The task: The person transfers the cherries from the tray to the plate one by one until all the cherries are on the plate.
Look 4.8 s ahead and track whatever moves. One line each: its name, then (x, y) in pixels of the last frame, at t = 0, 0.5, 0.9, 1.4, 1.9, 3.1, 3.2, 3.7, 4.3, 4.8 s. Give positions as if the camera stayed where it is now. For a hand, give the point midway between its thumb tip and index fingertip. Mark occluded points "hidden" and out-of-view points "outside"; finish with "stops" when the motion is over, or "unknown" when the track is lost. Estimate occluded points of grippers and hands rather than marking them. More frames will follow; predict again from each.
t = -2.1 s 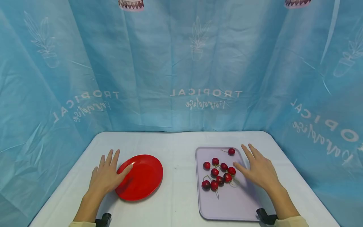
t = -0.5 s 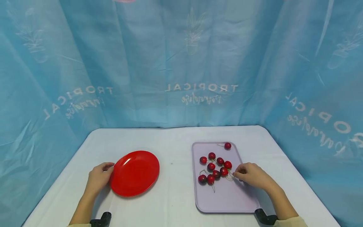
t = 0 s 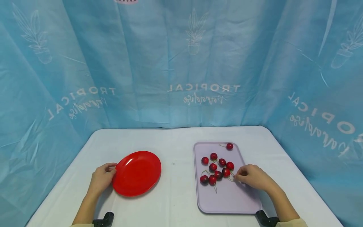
pair of red cherries joined at the stems: (228, 170) (229, 170) (230, 165) (227, 165) (223, 162) (213, 162) (212, 162) (208, 161) (202, 162) (198, 162)
right hand: (236, 179) (237, 178) (238, 173) (235, 170) (231, 167) (221, 167) (220, 166) (217, 166) (211, 166) (206, 167)

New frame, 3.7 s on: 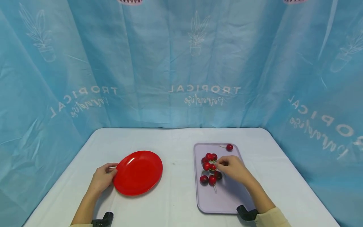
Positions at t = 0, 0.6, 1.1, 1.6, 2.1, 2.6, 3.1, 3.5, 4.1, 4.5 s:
pair of red cherries joined at the stems: (208, 161) (202, 162) (198, 162) (193, 161) (188, 162) (183, 163) (177, 165) (175, 165) (167, 165) (162, 166)
right hand: (216, 166) (211, 167) (206, 167) (201, 164) (196, 165) (191, 166) (184, 167) (182, 167) (174, 167) (170, 167)

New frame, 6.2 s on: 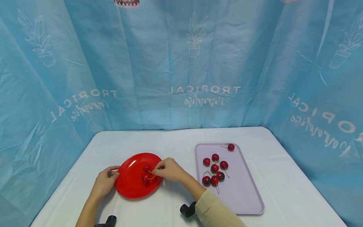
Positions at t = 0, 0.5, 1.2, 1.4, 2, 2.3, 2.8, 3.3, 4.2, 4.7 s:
pair of red cherries joined at the stems: (146, 174) (138, 175) (131, 177) stops
right hand: (154, 174) (147, 175) (138, 176) (138, 177) (141, 171) (144, 168) (153, 168) (159, 168) (170, 165) (175, 165)

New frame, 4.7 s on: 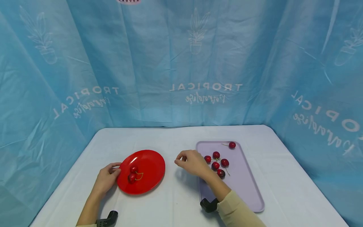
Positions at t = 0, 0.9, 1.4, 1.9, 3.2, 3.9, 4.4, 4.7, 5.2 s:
right hand: (176, 162) (188, 161) (194, 163) (200, 162) (218, 159) (222, 160) (221, 162) stops

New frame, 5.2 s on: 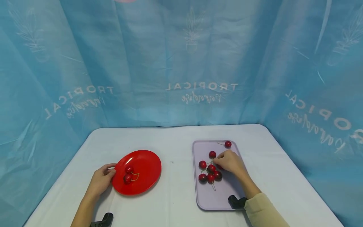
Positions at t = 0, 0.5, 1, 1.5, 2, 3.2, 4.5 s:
pair of red cherries joined at the stems: (207, 166) (208, 167) (208, 162) (200, 161) (192, 162) (173, 163) (156, 168)
right hand: (216, 164) (215, 161) (211, 157) (204, 155) (195, 156) (176, 157) (160, 161)

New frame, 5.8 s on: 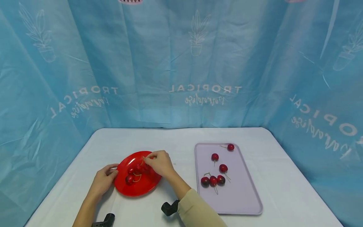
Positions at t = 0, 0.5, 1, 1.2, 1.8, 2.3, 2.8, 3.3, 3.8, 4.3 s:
right hand: (146, 160) (145, 161) (146, 161) (150, 158) (160, 158) (169, 156) (177, 157) (187, 157) (194, 158) (202, 157)

